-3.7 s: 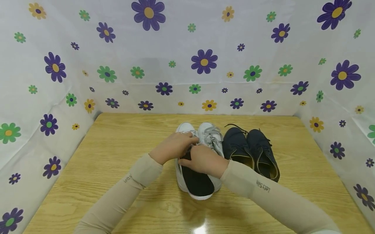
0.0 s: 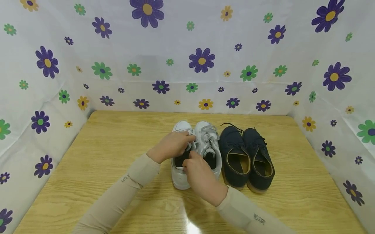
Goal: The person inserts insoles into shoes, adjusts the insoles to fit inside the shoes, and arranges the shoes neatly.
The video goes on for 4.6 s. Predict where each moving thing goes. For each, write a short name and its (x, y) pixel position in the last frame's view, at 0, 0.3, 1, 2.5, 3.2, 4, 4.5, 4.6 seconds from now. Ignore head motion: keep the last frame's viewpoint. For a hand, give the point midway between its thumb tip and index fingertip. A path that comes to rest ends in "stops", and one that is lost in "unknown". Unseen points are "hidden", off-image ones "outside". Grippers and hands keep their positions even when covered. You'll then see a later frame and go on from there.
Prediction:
left hand: (183, 142) (183, 142) (183, 142) (167, 139) (163, 133) (172, 133) stops
right hand: (179, 166) (179, 166) (178, 174) (187, 136) (189, 124) (186, 130) (182, 136) (185, 137)

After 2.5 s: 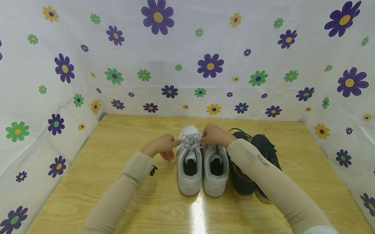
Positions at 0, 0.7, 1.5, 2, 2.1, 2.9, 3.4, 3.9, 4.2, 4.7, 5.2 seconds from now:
white sneaker's shoelace: (214, 148) (214, 148) (214, 148) (214, 148) (214, 148) (214, 148) (214, 148) (214, 148) (217, 143) (219, 137) (223, 141)
left hand: (174, 142) (171, 136) (180, 137) (182, 138) (182, 138) (185, 144) (184, 143) (184, 144) (184, 142) (188, 131) (206, 141)
right hand: (195, 141) (197, 128) (194, 134) (189, 140) (192, 141) (198, 149) (193, 146) (189, 142) (196, 140) (216, 136) (214, 140)

